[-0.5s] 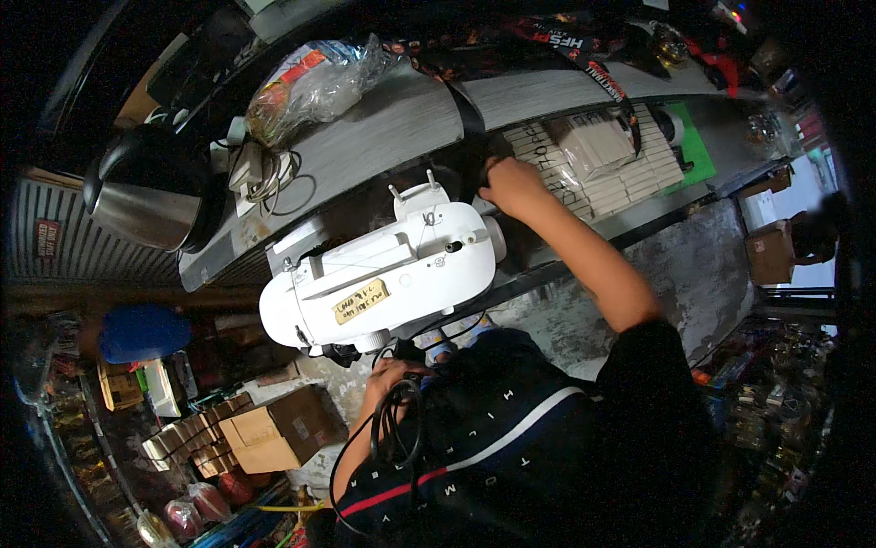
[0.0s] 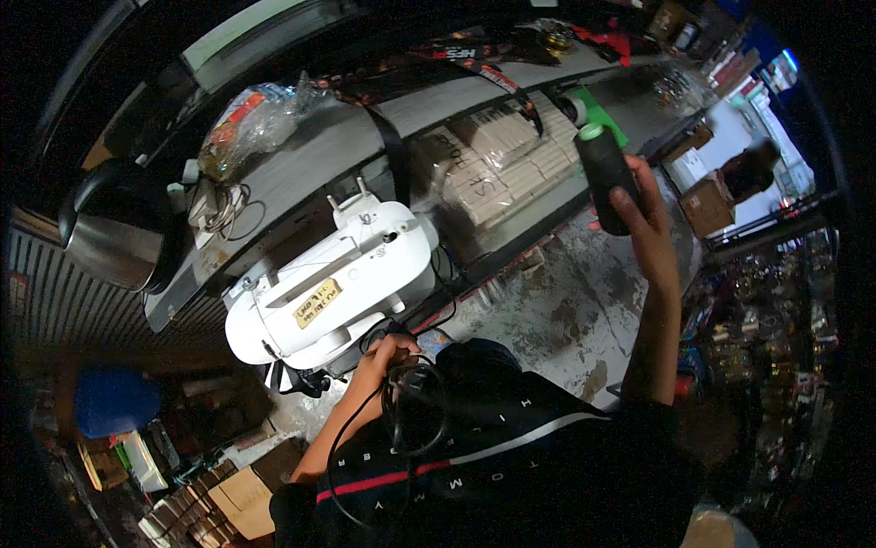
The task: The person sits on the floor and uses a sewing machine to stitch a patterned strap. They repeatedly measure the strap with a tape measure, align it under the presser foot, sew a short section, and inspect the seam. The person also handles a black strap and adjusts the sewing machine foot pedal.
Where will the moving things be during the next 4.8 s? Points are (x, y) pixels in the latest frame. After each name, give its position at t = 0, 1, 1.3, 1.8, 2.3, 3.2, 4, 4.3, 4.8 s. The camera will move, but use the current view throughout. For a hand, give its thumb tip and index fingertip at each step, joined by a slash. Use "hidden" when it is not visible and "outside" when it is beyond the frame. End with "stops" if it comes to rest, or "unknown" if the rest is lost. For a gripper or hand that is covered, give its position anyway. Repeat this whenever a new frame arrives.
black thread cone with green core: (608, 178) (561, 234) (556, 310) (524, 211) (484, 162) (511, 243) (475, 275) (481, 278) (484, 289)
black foot pedal with coiled cord: (408, 390) (442, 366) (500, 335) (468, 283) (448, 237) (450, 279) (417, 300) (433, 298) (430, 324)
plain black strap: (393, 148) (393, 148) (393, 148) (393, 148) (393, 148) (393, 148) (393, 148) (428, 157) (363, 83)
left hand: (416, 371)/(409, 351) (483, 334)/(500, 282) (499, 330)/(512, 281) (491, 294)/(482, 222) (481, 260)/(469, 210) (491, 279)/(476, 258) (475, 312)/(453, 287) (481, 320)/(462, 285) (462, 318)/(460, 292)
right hand: (615, 188)/(616, 155) (555, 266)/(587, 218) (546, 278)/(537, 274) (553, 243)/(562, 198) (488, 187)/(522, 155) (511, 196)/(497, 209) (454, 208)/(456, 201) (409, 148)/(404, 156) (531, 41)/(512, 53)

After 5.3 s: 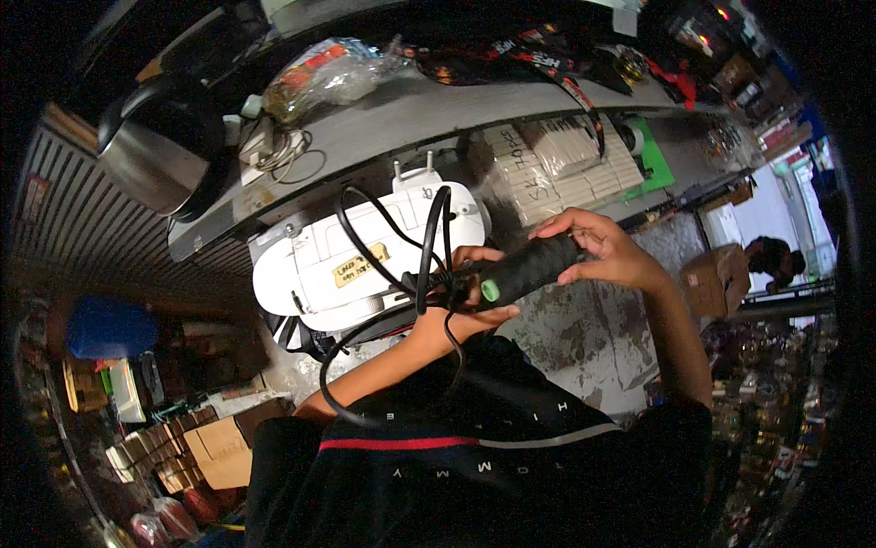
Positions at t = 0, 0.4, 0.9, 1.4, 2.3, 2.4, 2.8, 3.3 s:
white sewing machine: (367, 258) (367, 258) (367, 258) (367, 258) (363, 266) (360, 274) (369, 326) (316, 413)
black thread cone with green core: (531, 267) (482, 141) (448, 147) (441, 150) (423, 157) (417, 155) (380, 207) (308, 448)
black foot pedal with coiled cord: (418, 288) (390, 306) (357, 344) (413, 364) (446, 390) (423, 393) (394, 395) (331, 457)
left hand: (513, 307)/(490, 252) (432, 277)/(426, 279) (383, 318)/(380, 324) (429, 369)/(423, 359) (451, 387)/(442, 366) (435, 382)/(426, 367) (409, 388)/(402, 388) (336, 467)/(342, 461)
right hand: (564, 285)/(543, 235) (482, 181)/(479, 133) (437, 177)/(448, 139) (465, 167)/(479, 135) (360, 239)/(375, 225) (360, 248)/(374, 234) (367, 308)/(386, 290) (313, 446)/(326, 435)

